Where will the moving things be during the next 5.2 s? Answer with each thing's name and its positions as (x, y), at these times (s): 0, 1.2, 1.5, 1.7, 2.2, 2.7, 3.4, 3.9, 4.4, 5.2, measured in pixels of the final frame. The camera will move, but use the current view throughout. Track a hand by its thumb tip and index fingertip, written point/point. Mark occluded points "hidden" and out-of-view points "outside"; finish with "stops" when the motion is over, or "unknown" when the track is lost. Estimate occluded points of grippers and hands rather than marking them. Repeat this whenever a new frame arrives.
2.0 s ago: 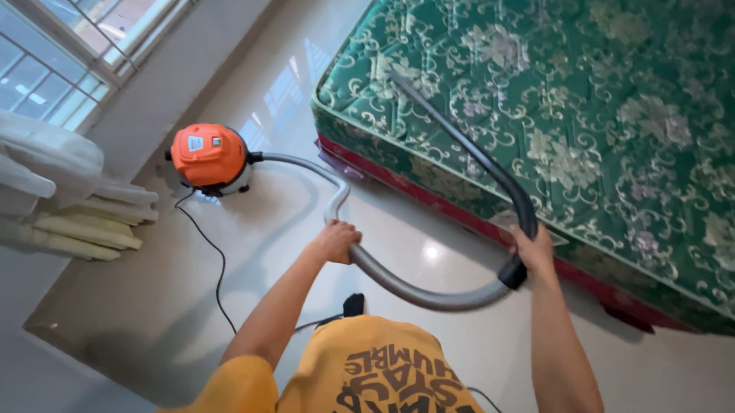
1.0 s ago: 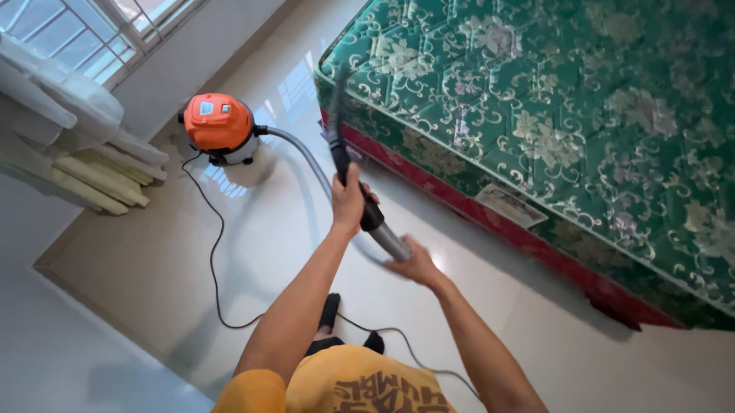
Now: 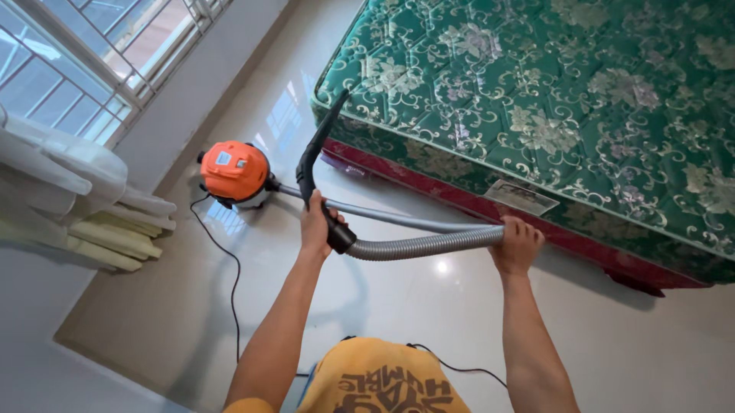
black vacuum wand with crevice nozzle: (308, 161) (332, 209) (346, 202) (389, 218) (378, 204) (393, 180) (403, 173) (405, 174) (429, 206) (480, 250)
gray ribbed vacuum hose: (471, 239) (444, 288) (390, 315) (346, 336) (351, 336) (351, 330) (357, 322) (358, 326) (348, 331) (344, 297)
orange canister vacuum cleaner: (234, 172) (273, 205) stops
left hand: (315, 193)/(322, 203) (331, 241)/(333, 250) (347, 237)/(341, 242) (374, 275)/(361, 262) (370, 293)/(359, 278) (364, 263)/(359, 248) (374, 257)/(370, 241) (372, 258)/(369, 241) (386, 304)/(383, 282) (409, 356)/(412, 334)
right hand: (491, 235)/(501, 221) (458, 267)/(458, 259) (409, 275)/(416, 266) (394, 239)/(406, 229) (369, 229)/(389, 207) (382, 198)/(404, 182) (395, 196)/(416, 180) (396, 198)/(417, 184) (429, 226)/(442, 213) (476, 281)/(491, 271)

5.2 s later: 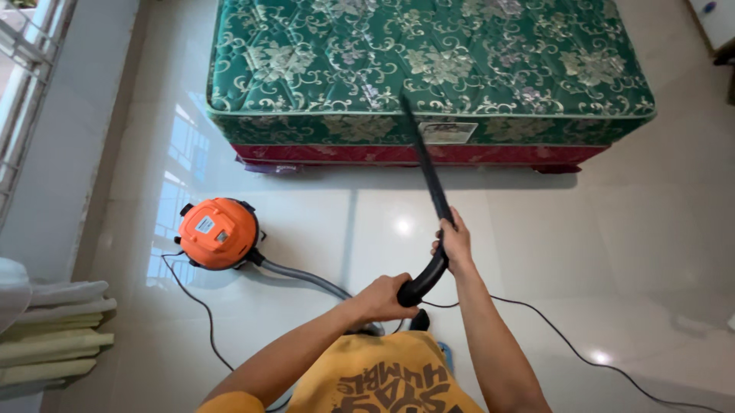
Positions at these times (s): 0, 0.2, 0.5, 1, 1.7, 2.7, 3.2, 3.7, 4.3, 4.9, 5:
black vacuum wand with crevice nozzle: (436, 193) (432, 192) (445, 173) (455, 162) (471, 81) (527, 175) (527, 200) (528, 203) (509, 180) (546, 180) (559, 190)
gray ribbed vacuum hose: (333, 290) (335, 289) (365, 308) (339, 270) (420, 254) (417, 220) (414, 221) (406, 234) (410, 234) (419, 241) (422, 243)
left hand: (416, 313)/(409, 293) (415, 312)/(410, 292) (416, 281)/(417, 263) (440, 267)/(437, 251) (472, 171)/(466, 166) (400, 214)/(395, 205) (397, 211)/(396, 203) (391, 224)/(394, 217) (394, 228)/(396, 221) (406, 235)/(402, 229) (409, 235)/(406, 228)
right hand: (443, 221)/(452, 206) (438, 219)/(447, 205) (445, 196)/(452, 184) (460, 189)/(466, 176) (473, 123)/(465, 129) (553, 236)/(554, 235) (543, 270)/(545, 275) (522, 263)/(530, 260) (504, 216)/(518, 209) (542, 240)/(547, 237) (552, 251)/(556, 251)

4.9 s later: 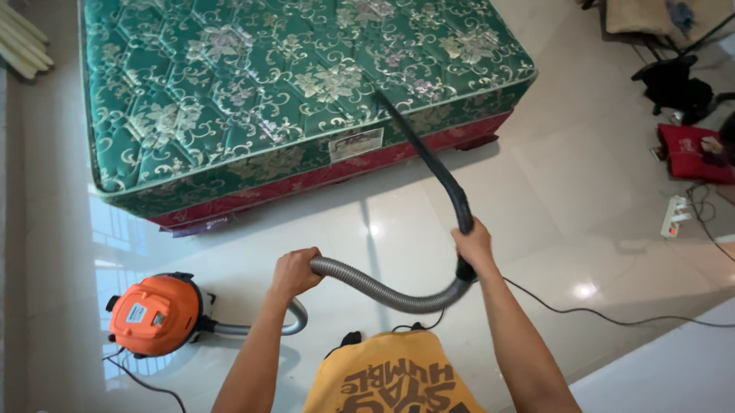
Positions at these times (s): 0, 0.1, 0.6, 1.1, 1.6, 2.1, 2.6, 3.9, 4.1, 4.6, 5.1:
black vacuum wand with crevice nozzle: (442, 173) (456, 180) (471, 184) (461, 170) (485, 121) (503, 113) (501, 98) (490, 137) (456, 136) (412, 109) (437, 90)
gray ribbed vacuum hose: (339, 270) (342, 270) (343, 264) (356, 251) (382, 211) (404, 199) (406, 191) (377, 164) (360, 170) (326, 162) (322, 154)
left hand: (323, 268)/(318, 263) (327, 267)/(322, 260) (326, 262)/(324, 253) (338, 248)/(338, 240) (366, 211)/(364, 203) (390, 200)/(389, 190) (396, 197)/(392, 189) (361, 163)/(362, 154) (347, 164)/(351, 157) (312, 157)/(316, 147) (304, 158)/(303, 147)
right hand: (456, 230)/(461, 226) (467, 238)/(472, 236) (470, 242)/(477, 241) (459, 220)/(473, 213) (488, 168)/(497, 164) (514, 168)/(518, 168) (516, 150)/(520, 150) (470, 180)/(481, 185) (434, 177)/(434, 185) (385, 135)/(395, 144) (422, 97)/(432, 108)

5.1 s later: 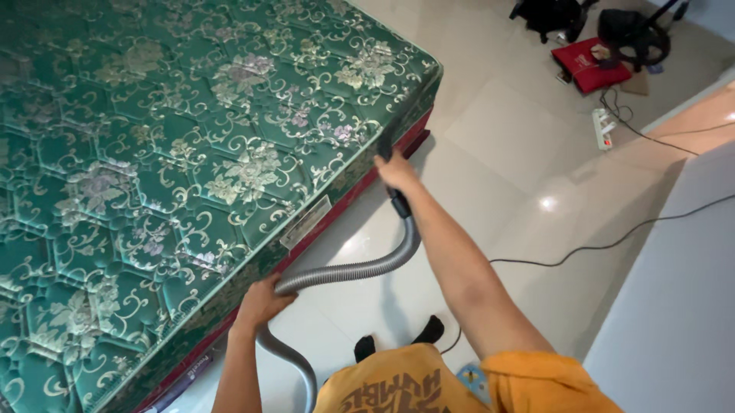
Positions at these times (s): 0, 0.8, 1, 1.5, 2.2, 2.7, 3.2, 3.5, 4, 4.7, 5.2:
black vacuum wand with crevice nozzle: (386, 143) (425, 139) (447, 135) (517, 123) (465, 146) (504, 122) (533, 98) (530, 81) (473, 36) (524, 103) (513, 175)
gray ribbed vacuum hose: (308, 279) (341, 277) (357, 266) (381, 251) (386, 249) (376, 241) (404, 222) (412, 215) (408, 204) (415, 211) (372, 274)
left hand: (293, 296)/(283, 281) (332, 293)/(324, 280) (350, 284)/(343, 272) (373, 264)/(367, 256) (369, 253)/(368, 244) (364, 249)/(359, 240) (394, 232)/(389, 225) (402, 225)/(397, 217) (412, 217)/(395, 211) (419, 218)/(398, 213) (373, 286)/(353, 276)
right hand: (376, 158)/(388, 160) (417, 168)/(427, 172) (443, 158)/(448, 170) (538, 148)/(514, 164) (468, 177)/(467, 197) (514, 144)/(504, 164) (566, 119)/(543, 139) (557, 99)/(539, 122) (484, 49)/(483, 48) (526, 130)/(542, 109) (512, 219)/(532, 189)

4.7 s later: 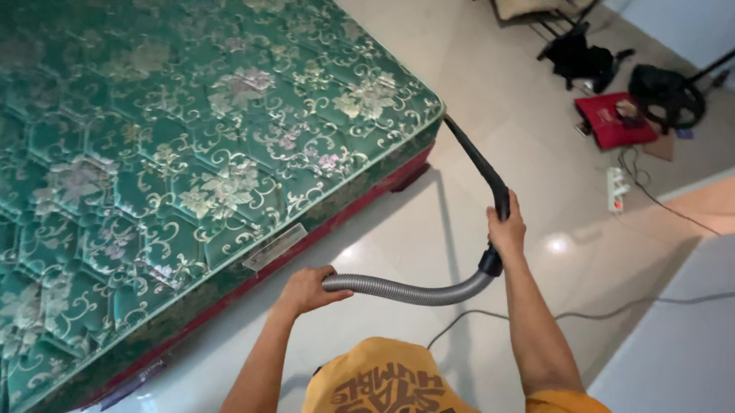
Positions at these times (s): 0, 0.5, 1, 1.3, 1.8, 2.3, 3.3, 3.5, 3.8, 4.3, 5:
black vacuum wand with crevice nozzle: (494, 181) (461, 262) (458, 253) (453, 237) (465, 268) (460, 291) (399, 364) (380, 392) outside outside outside
gray ribbed vacuum hose: (350, 282) (289, 346) (288, 381) (329, 356) (372, 361) (346, 395) outside outside outside outside outside
left hand: (350, 294)/(334, 281) (285, 361)/(271, 342) (277, 406)/(276, 382) (332, 381)/(331, 358) (439, 366)/(431, 335) (440, 406)/(430, 377) outside outside outside outside outside
right hand: (490, 211)/(512, 190) (452, 310)/(480, 280) (448, 299)/(457, 295) (431, 260)/(441, 259) (448, 297)/(458, 295) (451, 341)/(459, 338) outside/(403, 391) outside outside outside outside

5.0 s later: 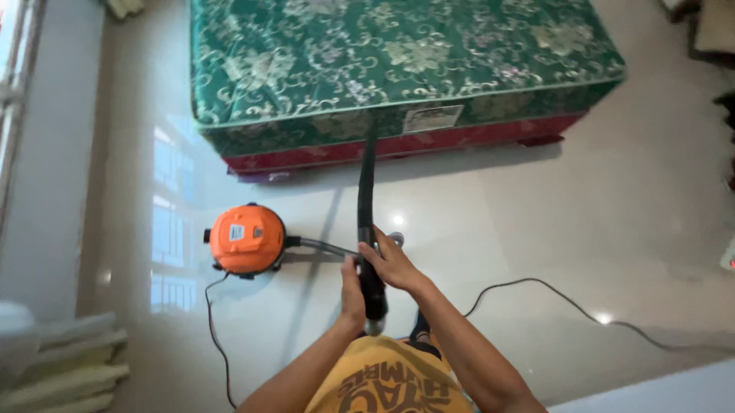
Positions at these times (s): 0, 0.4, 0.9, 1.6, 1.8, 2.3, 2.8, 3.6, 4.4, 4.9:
black vacuum wand with crevice nozzle: (365, 212) (246, 199) (158, 203) (218, 214) (239, 213) (262, 216) (290, 230) (371, 199) (272, 246) (263, 226)
gray ribbed vacuum hose: (339, 250) (361, 247) (419, 208) (460, 198) (465, 190) (478, 185) (473, 190) (497, 231) (490, 257) (484, 259)
orange canister vacuum cleaner: (247, 240) (230, 243) (246, 236) stops
left hand: (357, 260)/(373, 255) (256, 259)/(275, 254) (191, 255)/(218, 250) (244, 256)/(260, 248) (262, 254)/(279, 249) (291, 255)/(302, 248) (311, 273)/(329, 269) (355, 264)/(372, 271) (276, 288)/(296, 287) (264, 271)/(284, 261)
right hand: (363, 245)/(366, 231) (362, 334)/(343, 324) (434, 211)/(435, 200) (476, 204)/(480, 193) (483, 196)/(487, 185) (493, 192)/(496, 182) (487, 193)/(487, 179) (501, 227)/(502, 210) (495, 258)/(504, 235) (492, 267)/(493, 248)

